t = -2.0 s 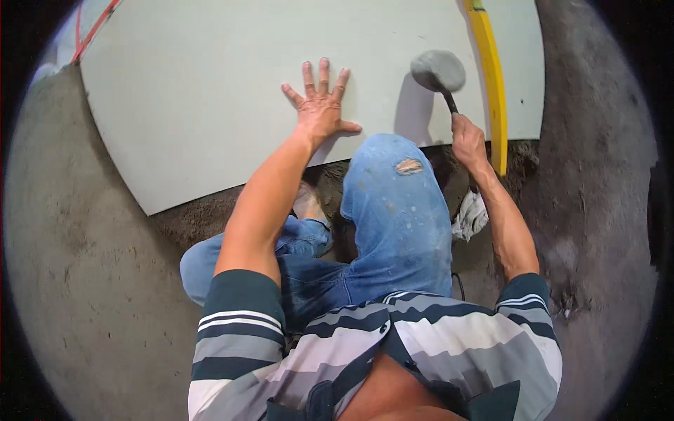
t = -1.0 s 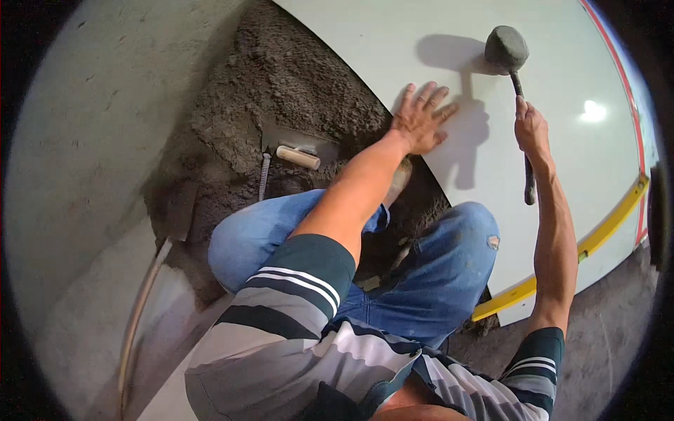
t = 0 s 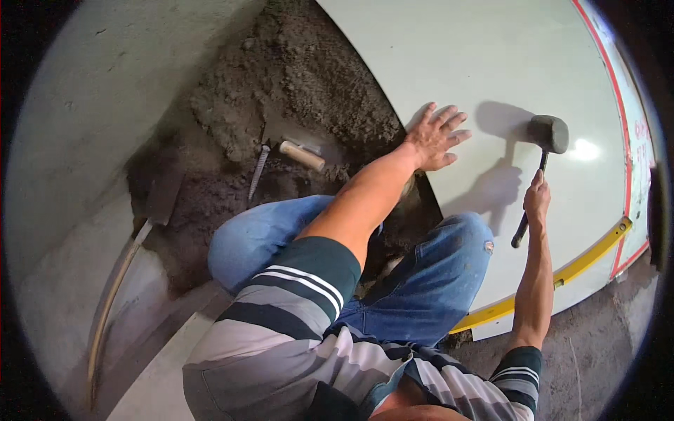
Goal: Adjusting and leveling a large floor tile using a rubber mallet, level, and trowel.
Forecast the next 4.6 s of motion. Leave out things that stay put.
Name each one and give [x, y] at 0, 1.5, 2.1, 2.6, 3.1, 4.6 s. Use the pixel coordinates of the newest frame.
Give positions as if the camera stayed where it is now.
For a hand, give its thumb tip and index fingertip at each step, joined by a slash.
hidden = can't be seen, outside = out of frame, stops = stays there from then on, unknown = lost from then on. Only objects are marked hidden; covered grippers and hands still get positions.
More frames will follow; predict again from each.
rubber mallet: [544, 156] [542, 141] [539, 132] [540, 135] [514, 143] [536, 132]
left hand: [454, 154]/[467, 131] outside [358, 45]/[347, 47] [387, 81]/[386, 84] [380, 95]/[373, 78] [439, 260]/[479, 260]
right hand: [538, 171]/[530, 183] [540, 162]/[533, 177] [535, 151]/[529, 166] [536, 147]/[531, 156] [505, 149]/[511, 151] [466, 291]/[467, 292]

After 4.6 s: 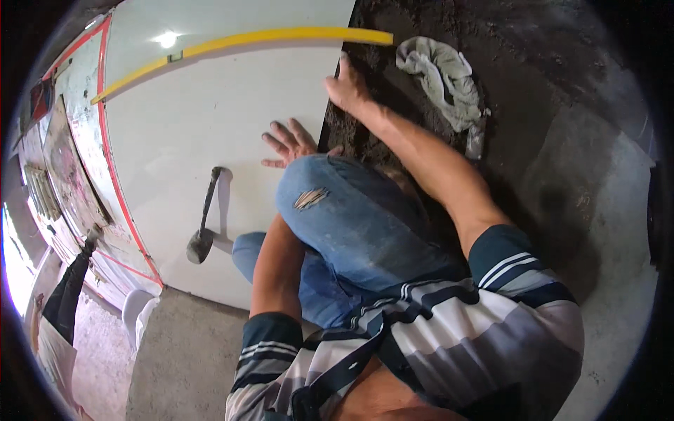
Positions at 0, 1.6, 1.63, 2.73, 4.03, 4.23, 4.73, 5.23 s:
yellow spirit level: [211, 46] [211, 46] [211, 46] [211, 46] [211, 46] [211, 46] [225, 38] [211, 63]
grey cloth rag: [442, 76] [301, 47] [303, 48] [318, 84] [145, 145] stops
left hand: [338, 152]/[290, 123] [280, 69]/[320, 50] [291, 67]/[328, 49] [332, 113]/[313, 83] [309, 99]/[285, 77] [303, 102]/[280, 82] [300, 158]/[284, 140] [257, 176]/[237, 167]
right hand: [328, 76]/[333, 58] [306, 61]/[310, 27] [313, 53]/[319, 24] [463, 142]/[489, 132] outside [339, 4]/outside [331, 35]/[331, 14] [315, 65]/[327, 51]

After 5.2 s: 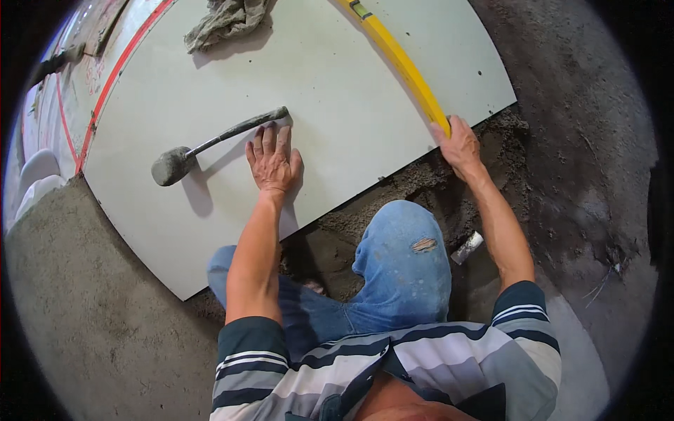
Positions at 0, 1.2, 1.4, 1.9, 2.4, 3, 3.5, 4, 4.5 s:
yellow spirit level: [379, 34] [384, 42] [384, 42] [384, 42] [397, 19] [299, 160] [279, 169] [302, 176] [299, 164]
left hand: [295, 153]/[287, 128] [296, 162]/[284, 132] [297, 161]/[284, 131] [296, 150]/[284, 125] [294, 181]/[284, 155] [211, 250]/[190, 249] [214, 225]/[197, 214] [234, 240]/[227, 230] [223, 248]/[213, 235]
right hand: [438, 124]/[450, 123] [441, 97]/[455, 111] [440, 94]/[455, 110] [438, 79]/[453, 99] [419, 49]/[435, 50] [358, 166]/[373, 150] [334, 145]/[344, 130] [373, 141]/[370, 130] [422, 86]/[409, 81]

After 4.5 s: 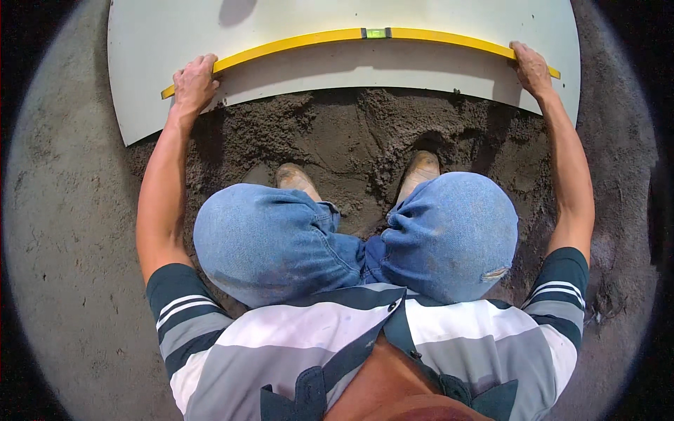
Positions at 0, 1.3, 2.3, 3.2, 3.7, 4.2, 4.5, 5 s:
yellow spirit level: [371, 34] [370, 33] [368, 32] [333, 35] [312, 33] [312, 33] [335, 37] [226, 34]
left hand: [213, 82]/[214, 60] [207, 77]/[209, 65] [208, 75]/[210, 63] [199, 82]/[183, 71] [209, 154]/[190, 148] [220, 92]/[196, 74] [308, 40]/[304, 30] [197, 91]/[184, 91]
right hand: [520, 57]/[512, 46] [518, 54]/[514, 46] [521, 56]/[513, 42] [501, 57]/[499, 36] outside [394, 8]/outside [392, 9]/[401, 9] [370, 91]/[382, 83]

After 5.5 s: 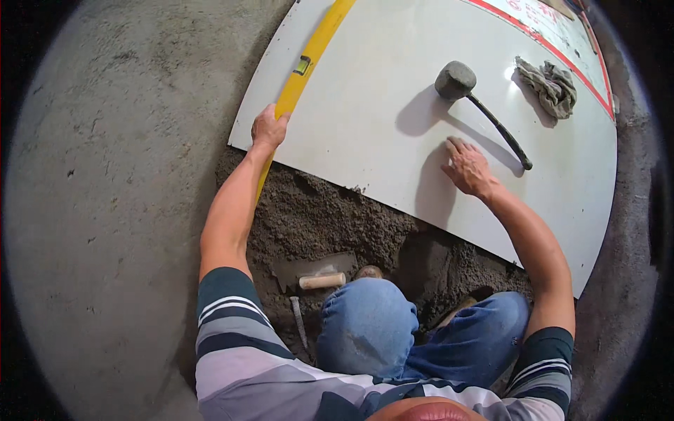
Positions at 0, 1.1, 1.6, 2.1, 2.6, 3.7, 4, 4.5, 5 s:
rubber mallet: [476, 103] [476, 103] [476, 103] [476, 103] [476, 103] [476, 103] [476, 103] [476, 103] [501, 90]
yellow spirit level: [302, 68] [291, 82] stops
left hand: [290, 112]/[280, 111] [326, 7]/[316, 2] outside [318, 34]/[317, 30] [372, 114]/[363, 91] [381, 77]/[370, 56] [381, 75]/[370, 55] [401, 167]/[390, 136] [399, 175]/[392, 145]
right hand: [447, 167]/[449, 146] [417, 120]/[417, 92] [422, 131]/[421, 107] [421, 125]/[420, 100] [424, 118]/[422, 91] [422, 117]/[422, 92] [422, 117]/[421, 90] [424, 107]/[422, 83] [509, 110]/[521, 106]

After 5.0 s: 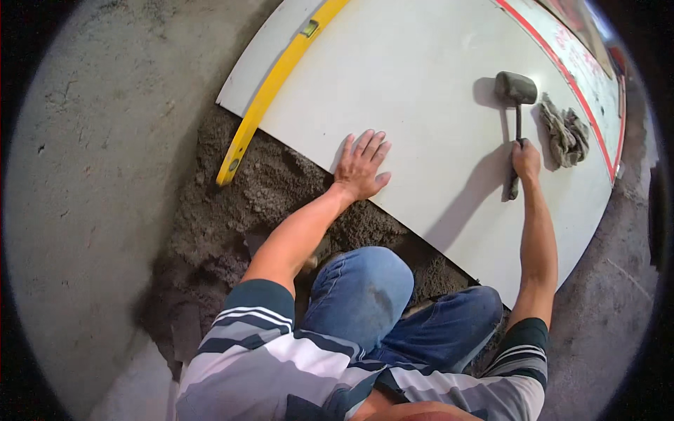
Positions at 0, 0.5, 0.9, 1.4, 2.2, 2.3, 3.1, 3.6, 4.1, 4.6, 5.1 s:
rubber mallet: [518, 116] [463, 106] [385, 112] [383, 113] [508, 215] [503, 214] [501, 216] stops
yellow spirit level: [298, 44] [298, 44] [298, 44] [298, 44] [298, 44] [268, 86] [451, 119] [488, 156] [519, 125] [469, 122] [463, 104]
left hand: [392, 173]/[393, 142] [399, 182]/[400, 153] [399, 185]/[401, 158] [398, 183]/[399, 159] [294, 144]/[282, 127] [251, 136]/[235, 132] [313, 233]/[307, 229] [350, 237]/[328, 217] [350, 158]/[320, 143] [345, 216]/[344, 197] [285, 259]/[270, 253]
right hand: [520, 140]/[532, 139] [473, 136]/[470, 154] [400, 126]/[409, 140] [400, 130]/[408, 149] [512, 239]/[514, 240] [507, 238]/[515, 229] [522, 129]/[498, 96] [569, 169]/[538, 143] [565, 165]/[573, 135] [483, 146]/[487, 130] [489, 141]/[495, 126]

